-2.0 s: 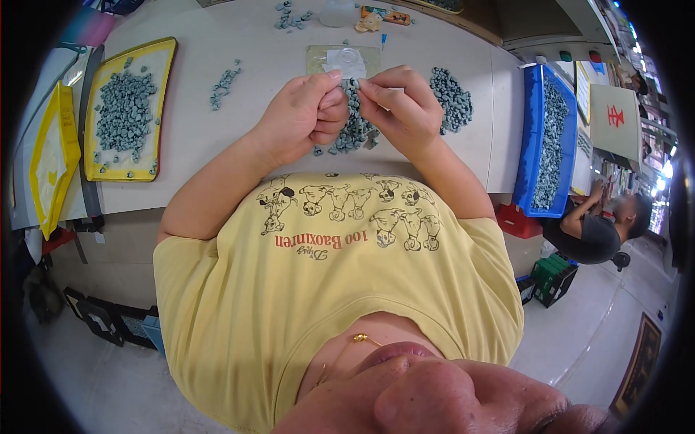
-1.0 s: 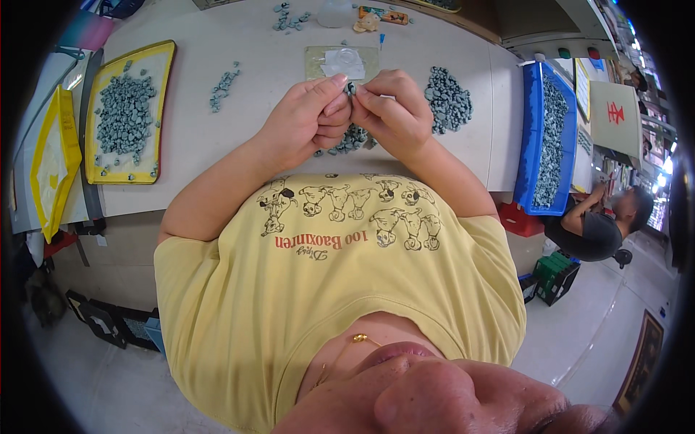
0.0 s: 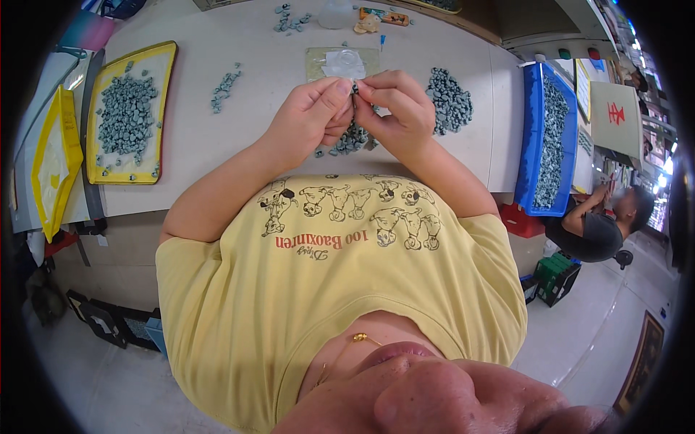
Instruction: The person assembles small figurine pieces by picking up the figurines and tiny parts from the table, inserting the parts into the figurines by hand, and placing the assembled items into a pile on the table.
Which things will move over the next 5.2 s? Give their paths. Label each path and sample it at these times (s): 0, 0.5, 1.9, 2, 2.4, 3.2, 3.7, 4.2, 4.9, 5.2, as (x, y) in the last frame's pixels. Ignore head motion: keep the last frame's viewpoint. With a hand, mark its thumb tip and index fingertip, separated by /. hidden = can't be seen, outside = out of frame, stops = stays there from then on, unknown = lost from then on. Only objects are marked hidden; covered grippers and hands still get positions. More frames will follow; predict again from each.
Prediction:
small grey-green figurine: hidden hidden hidden hidden hidden hidden (363, 94) (361, 85) (359, 90) (372, 75)
left hand: (346, 79)/(334, 112) (355, 92)/(352, 107) (342, 81)/(326, 108) (342, 83)/(324, 109) (365, 116)/(343, 132) (348, 88)/(359, 98) (355, 90)/(365, 101) (354, 79)/(359, 88) (354, 82)/(356, 93) (355, 79)/(368, 81)
right hand: (356, 94)/(363, 89) (370, 90)/(370, 80) (363, 89)/(364, 81) (368, 87)/(368, 81) (421, 72)/(418, 62) (393, 99)/(385, 84) (370, 101)/(368, 80) (369, 93)/(367, 76) (373, 96)/(370, 87) (384, 86)/(383, 78)

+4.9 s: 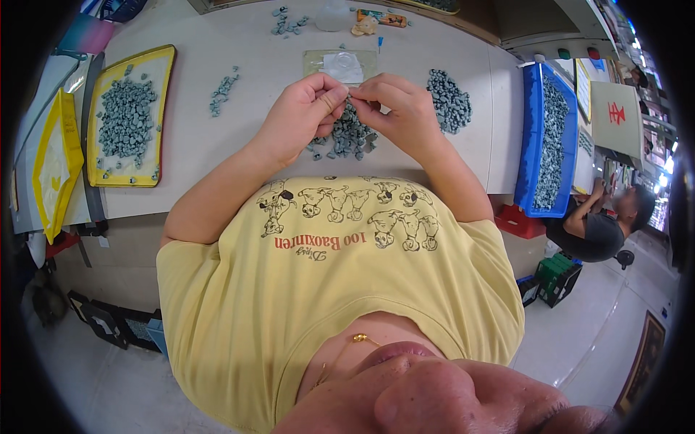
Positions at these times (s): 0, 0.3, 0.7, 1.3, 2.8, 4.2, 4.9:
small grey-green figurine: (349, 95) (361, 81) (351, 65) (344, 64) (324, 86) (392, 87) (485, 159)
left hand: (344, 88)/(346, 98) (345, 85)/(357, 87) (314, 70)/(329, 63) (313, 75)/(322, 71) (315, 76)/(317, 98) (389, 89)/(387, 100) (481, 156)/(480, 169)
right hand: (362, 101)/(359, 92) (373, 92)/(370, 84) (368, 78)/(361, 67) (355, 76)/(349, 63) (335, 96)/(334, 92) (402, 94)/(405, 86) unknown

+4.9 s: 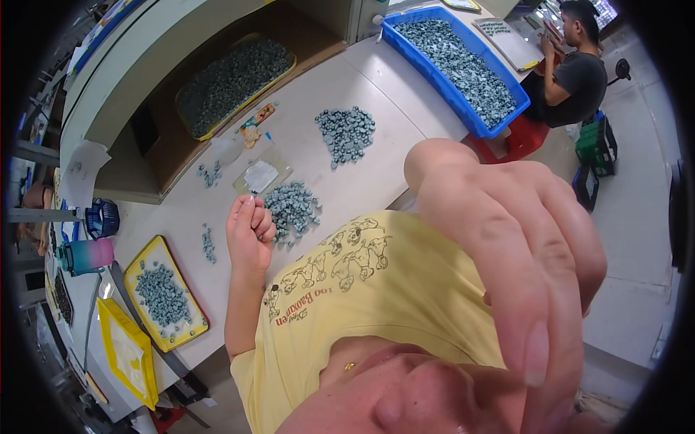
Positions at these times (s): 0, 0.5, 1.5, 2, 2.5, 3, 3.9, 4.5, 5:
small grey-green figurine: (254, 195) (245, 212) (209, 235) (186, 262) (183, 265) (192, 245) (203, 241) hidden hidden
left hand: (249, 198)/(255, 203) (239, 218)/(247, 222) (207, 240)/(213, 246) (186, 266)/(193, 271) (184, 269)/(189, 274) (192, 251)/(200, 255) (199, 246)/(205, 250) (210, 230)/(214, 232) (208, 228)/(214, 225)
right hand: (574, 310)/(531, 317) (487, 433)/(493, 382) outside/(329, 409) outside outside (178, 279)/(180, 274) (212, 239)/(206, 238) (255, 140)/(253, 134) (252, 154)/(251, 147)

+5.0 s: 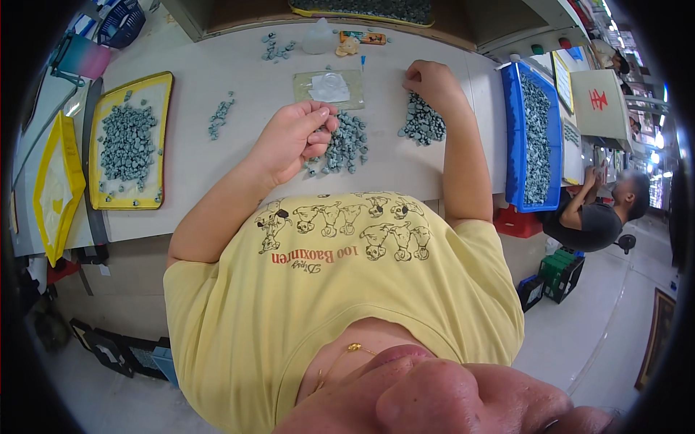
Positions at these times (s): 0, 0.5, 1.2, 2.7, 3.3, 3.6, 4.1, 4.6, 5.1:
small grey-green figurine: hidden hidden (328, 113) (314, 97) (304, 109) (303, 112) (306, 106) (317, 101) (336, 93)
left hand: (327, 112)/(336, 115) (323, 113)/(337, 117) (320, 111)/(331, 121) (297, 96)/(293, 116) (297, 101)/(292, 121) (292, 103)/(297, 122) (295, 99)/(301, 123) (308, 104)/(309, 123) (324, 112)/(315, 127)
right hand: (409, 83)/(411, 76) (359, 101)/(349, 89) (339, 116)/(335, 109) (323, 106)/(323, 99) (315, 117)/(315, 117) (310, 118)/(309, 118) (315, 113)/(315, 107) (329, 108)/(328, 100) (351, 99)/(345, 91)

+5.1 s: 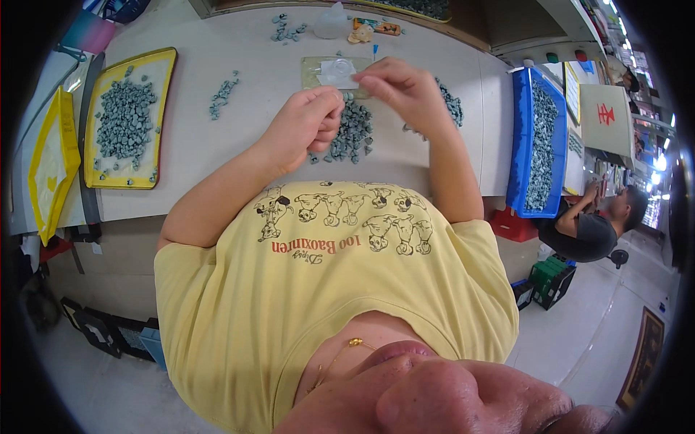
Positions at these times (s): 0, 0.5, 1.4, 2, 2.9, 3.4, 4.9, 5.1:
small grey-green figurine: hidden hidden (346, 88) (339, 68) (353, 69) (343, 82) (333, 96) (334, 93)
left hand: (340, 97)/(329, 112) (336, 90)/(345, 90) (336, 85)/(346, 93) (323, 88)/(330, 88) (325, 79)/(329, 77) (320, 76)/(321, 99) (322, 85)/(331, 110) (323, 86)/(339, 102)
right hand: (370, 87)/(363, 77) (427, 89)/(424, 81) (357, 96)/(353, 86) (363, 85)/(346, 70) (364, 73)/(360, 78) (352, 91)/(354, 87) (337, 103)/(341, 99) (339, 102)/(340, 92)

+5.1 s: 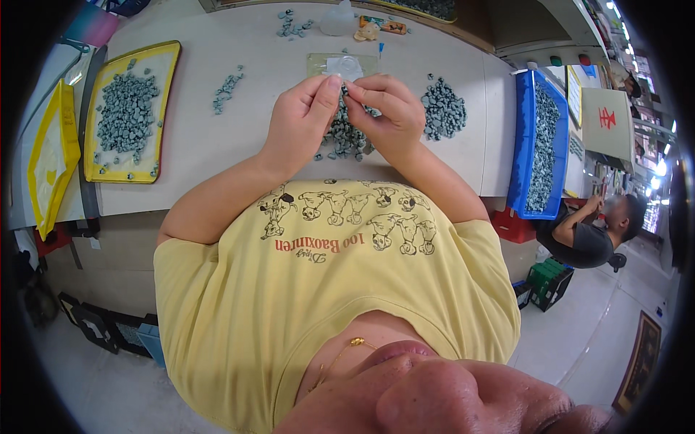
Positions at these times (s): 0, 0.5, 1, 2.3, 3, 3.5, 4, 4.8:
small grey-green figurine: (344, 89) (356, 85) (377, 92) (391, 97) (384, 80) (391, 83) (392, 81) (405, 85)
left hand: (334, 81)/(349, 98) (346, 85)/(352, 106) (373, 99)/(374, 118) (383, 100)/(378, 118) (374, 81)/(369, 104) (382, 82)/(376, 103) (383, 79)/(376, 101) (398, 83)/(390, 105)
right hand: (348, 98)/(351, 88) (360, 93)/(362, 83) (384, 98)/(382, 85) (397, 106)/(397, 95) (413, 114)/(409, 89) (423, 116)/(423, 79) (424, 118)/(432, 85) (452, 108)/(450, 91)

